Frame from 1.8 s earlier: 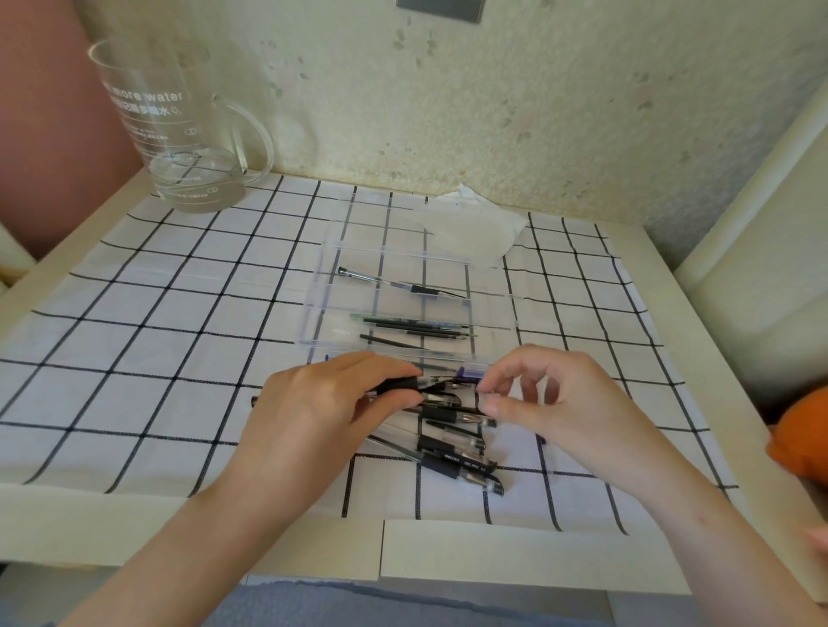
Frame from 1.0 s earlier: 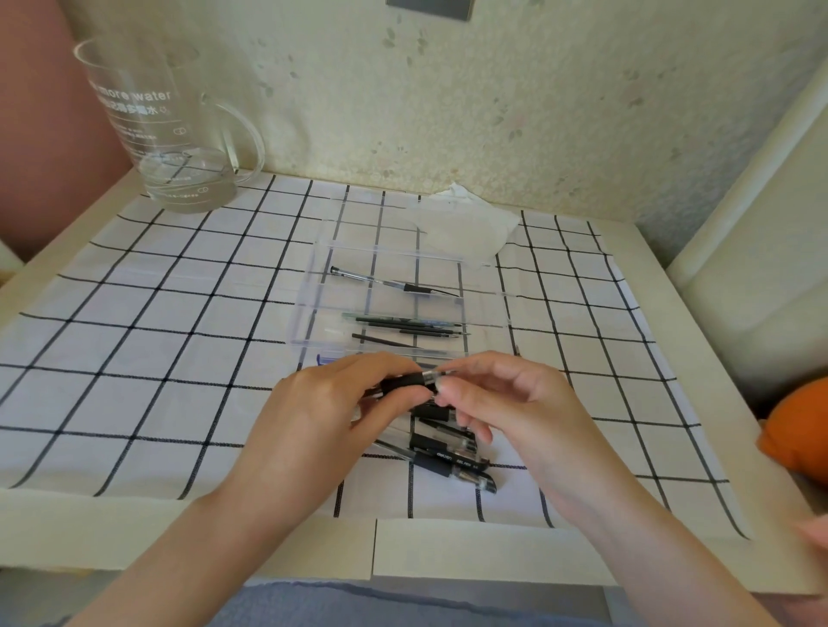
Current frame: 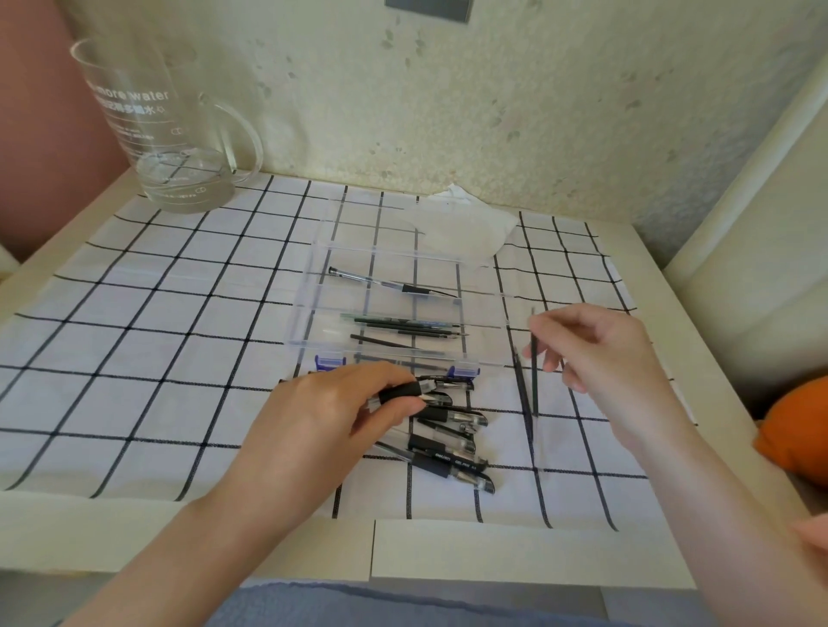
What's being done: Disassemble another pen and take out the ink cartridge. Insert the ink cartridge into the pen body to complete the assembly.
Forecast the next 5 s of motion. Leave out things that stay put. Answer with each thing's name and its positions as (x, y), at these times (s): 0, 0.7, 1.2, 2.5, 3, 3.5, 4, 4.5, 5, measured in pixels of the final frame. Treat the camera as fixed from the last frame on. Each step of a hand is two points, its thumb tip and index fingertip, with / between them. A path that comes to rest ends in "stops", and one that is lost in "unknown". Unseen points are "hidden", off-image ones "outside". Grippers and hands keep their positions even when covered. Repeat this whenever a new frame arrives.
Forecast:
clear gel pen with black grip: (380, 396) (385, 400) (376, 402) (353, 354) (351, 359) (354, 371) (359, 380) (362, 382) (370, 390)
black ink refill: (534, 381) hidden hidden (502, 393) (502, 393) (502, 393) (502, 393) (502, 393) hidden
black ink refill: (395, 344) (395, 344) (393, 344) (456, 293) (454, 304) (381, 358) (385, 366) (389, 368) hidden
small silver pen tip cone: hidden hidden hidden hidden hidden hidden (462, 431) (462, 354) (429, 372)
left hand: (424, 404)/(422, 385) (432, 411)/(431, 395) (421, 408)/(422, 390) (376, 350)/(394, 356) (378, 359)/(393, 361) (395, 374)/(403, 367) (404, 376)/(409, 374) (406, 382)/(413, 373) (415, 392)/(420, 384)
right hand: (534, 320)/(526, 328) (431, 338)/(426, 335) (393, 355)/(414, 346) (532, 258)/(512, 261) (524, 263)/(506, 269) (446, 390)/(439, 385) (453, 435)/(452, 432) (461, 366)/(457, 353) (429, 384)/(418, 369)

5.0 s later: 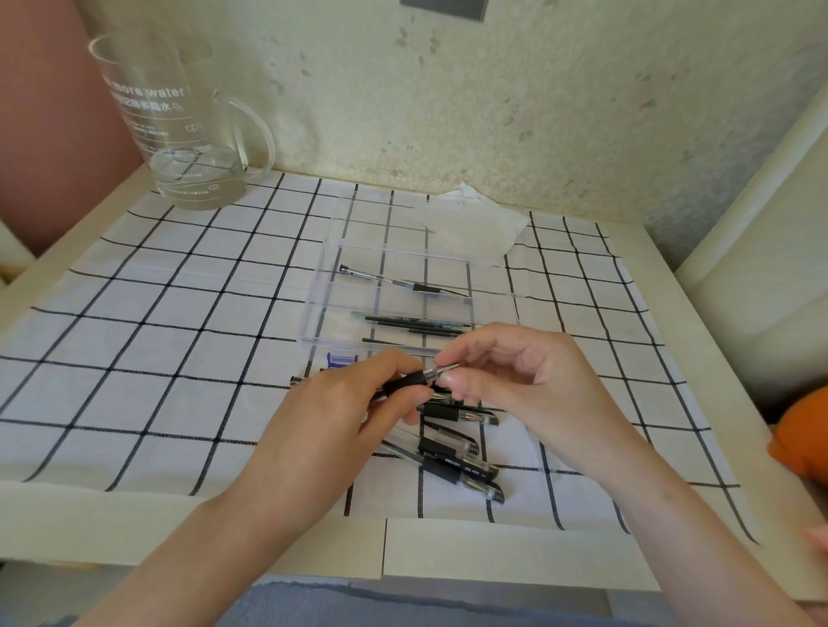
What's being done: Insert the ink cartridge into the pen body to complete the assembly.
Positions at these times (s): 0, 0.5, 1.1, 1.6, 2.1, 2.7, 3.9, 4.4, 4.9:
clear gel pen with black grip: (384, 388) (384, 384) (384, 384) (386, 387) (389, 392) (384, 384) (365, 352) (374, 364) (379, 370)
small silver pen tip cone: (444, 371) (437, 367) (438, 370) (438, 374) (441, 380) (439, 372) (428, 328) (438, 348) (445, 359)
clear pen cap with black clip: (453, 437) (453, 437) (453, 437) (453, 437) (453, 437) (453, 437) (455, 434) (465, 397) (485, 353)
left hand: (430, 391)/(433, 383) (436, 392)/(437, 379) (437, 389)/(435, 380) (439, 396)/(438, 381) (438, 398)/(439, 386) (443, 390)/(437, 379) (394, 365)/(426, 339) (405, 376)/(422, 366) (410, 387)/(429, 360)
right hand: (443, 383)/(433, 368) (430, 378)/(428, 374) (440, 367)/(436, 362) (437, 376)/(432, 371) (442, 358)/(436, 383) (441, 366)/(434, 354) (445, 420)/(449, 421) (465, 411)/(460, 407) (497, 355)/(483, 342)

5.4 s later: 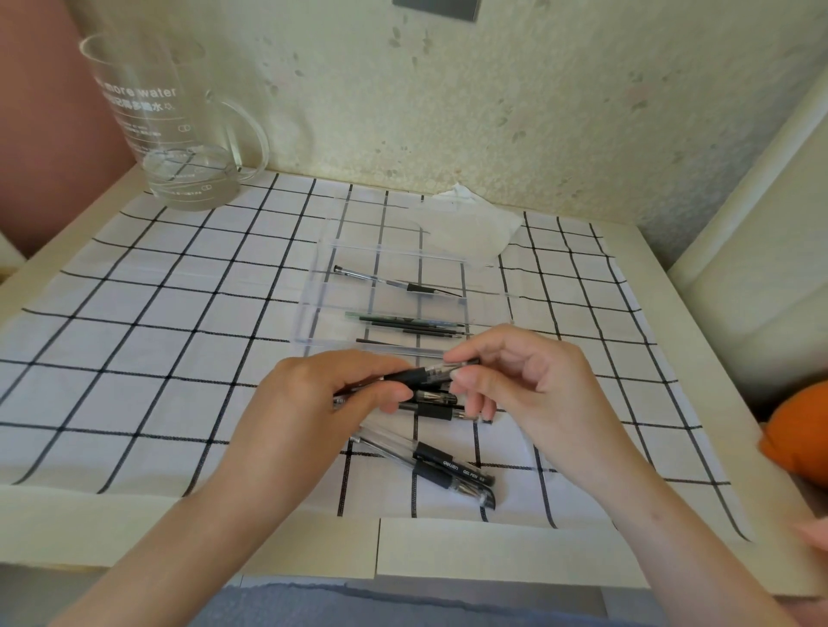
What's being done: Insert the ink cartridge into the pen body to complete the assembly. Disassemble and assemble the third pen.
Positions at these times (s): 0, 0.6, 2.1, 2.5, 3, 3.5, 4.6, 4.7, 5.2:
clear gel pen with black grip: (386, 379) (387, 386) (400, 281) stops
clear pen cap with black clip: (446, 372) (436, 382) (450, 285) stops
clear gel pen with black grip: (406, 463) (406, 463) (406, 467) (407, 438) (371, 381) (354, 395) (358, 392) stops
clear pen cap with black clip: (474, 493) (474, 493) (470, 500) (485, 445) (423, 360) (415, 361) (461, 378) (457, 386) (436, 424)
left hand: (409, 392)/(423, 359) (402, 394)/(416, 370) (414, 500)/(418, 479) (430, 450)/(426, 436) (402, 391)/(409, 368) (412, 382)/(431, 375) (420, 405)/(421, 381) (420, 407)/(423, 375) (412, 401)/(416, 378)
right hand: (454, 374)/(443, 366) (442, 382)/(431, 373) (467, 270)/(446, 259) (469, 272)/(447, 266) (427, 347)/(415, 356) (424, 358)/(413, 361) (425, 355)/(424, 387) (416, 368)/(418, 391) (416, 372)/(414, 398)

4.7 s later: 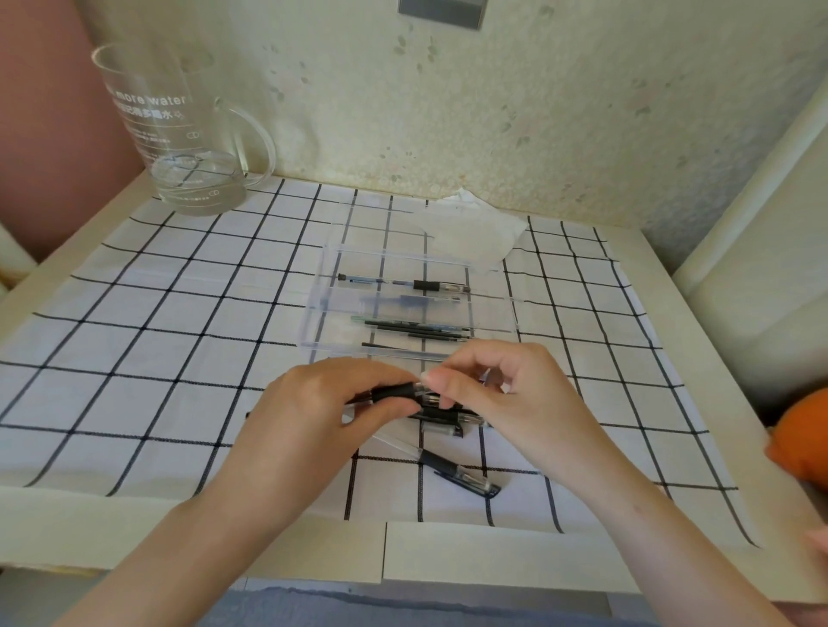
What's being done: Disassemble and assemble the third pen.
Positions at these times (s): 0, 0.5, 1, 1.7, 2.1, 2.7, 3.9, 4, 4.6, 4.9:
clear pen cap with black clip: (463, 389) (442, 424) stops
small silver pen tip cone: (427, 389) (429, 387) (437, 387) (440, 385) (434, 385) (432, 387) (451, 450) stops
black ink refill: hidden hidden hidden hidden hidden hidden hidden (439, 388) (518, 330) (559, 389)
left hand: (427, 411)/(429, 379) (418, 405)/(422, 382) (418, 405)/(422, 380) (423, 401)/(413, 383) (420, 396)/(411, 383) (421, 396)/(415, 384) (428, 396)/(419, 382) (431, 398)/(420, 387) (416, 388)/(408, 373) (431, 405)/(425, 389)
right hand: (422, 372)/(425, 395) (423, 376)/(420, 402) (416, 404)/(416, 374) (423, 395)/(424, 373) (428, 379)/(421, 379) (427, 387)/(421, 377) (439, 393)/(436, 383) (443, 392)/(439, 386) (582, 284)/(570, 288) (545, 313)/(545, 311)

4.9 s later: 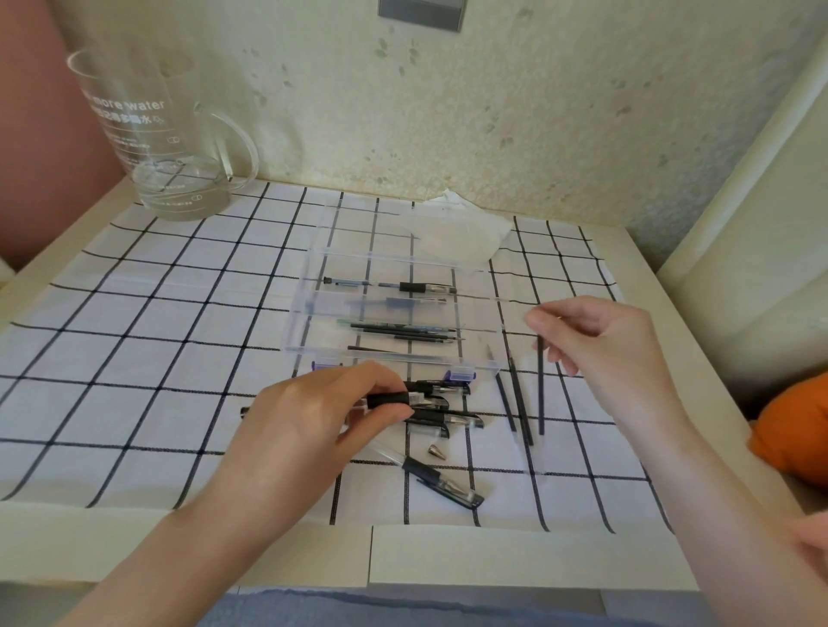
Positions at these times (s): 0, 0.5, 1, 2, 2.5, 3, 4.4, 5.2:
clear gel pen with black grip: (362, 402) (363, 406) (359, 406) (328, 379) (333, 360) (326, 361) (328, 388) (328, 384)
small silver pen tip cone: (436, 452) (436, 452) (436, 452) (436, 452) (436, 452) (436, 452) (432, 450) (391, 443)
black ink refill: (541, 388) (496, 420) stops
black ink refill: (393, 353) (393, 353) (393, 354) (411, 314) (438, 307) (447, 298) (365, 368) (365, 365)
left hand: (413, 407)/(408, 391) (414, 416)/(409, 398) (409, 416)/(405, 396) (385, 383)/(380, 368) (351, 346)/(390, 330) (352, 345)/(382, 328) (389, 382)/(396, 363) (385, 379)/(392, 359)
right hand: (528, 312)/(528, 311) (445, 328)/(435, 316) (397, 350)/(411, 357) (442, 311)/(437, 296) (499, 271)/(485, 277) (510, 262)/(495, 273) (422, 453)/(428, 449) (383, 444)/(376, 434)

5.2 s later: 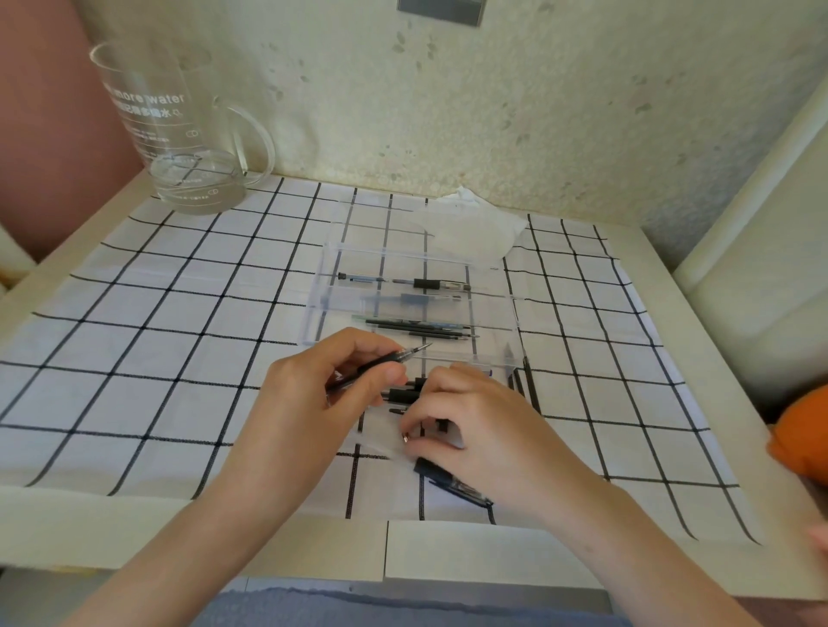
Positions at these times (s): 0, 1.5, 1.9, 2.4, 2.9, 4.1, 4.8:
clear gel pen with black grip: (348, 378) (355, 384) (361, 391) (358, 387) (359, 388) (340, 372) (333, 370)
clear pen cap with black clip: (401, 420) (401, 420) (401, 420) (401, 420) (401, 420) (401, 420) (412, 405)
small silver pen tip cone: (408, 438) (430, 363) (429, 378) (424, 373) (426, 371) (412, 354) (406, 345)
left hand: (405, 374)/(412, 355) (415, 385)/(423, 371) (420, 397)/(428, 380) (417, 390)/(426, 372) (417, 392)/(426, 371) (394, 378)/(404, 362) (388, 373)/(396, 353)
right hand: (399, 439)/(391, 429) (431, 372)/(424, 332) (433, 369)/(427, 344) (419, 374)/(418, 365) (428, 355)/(428, 395) (437, 358)/(433, 395) (415, 405)/(420, 398)

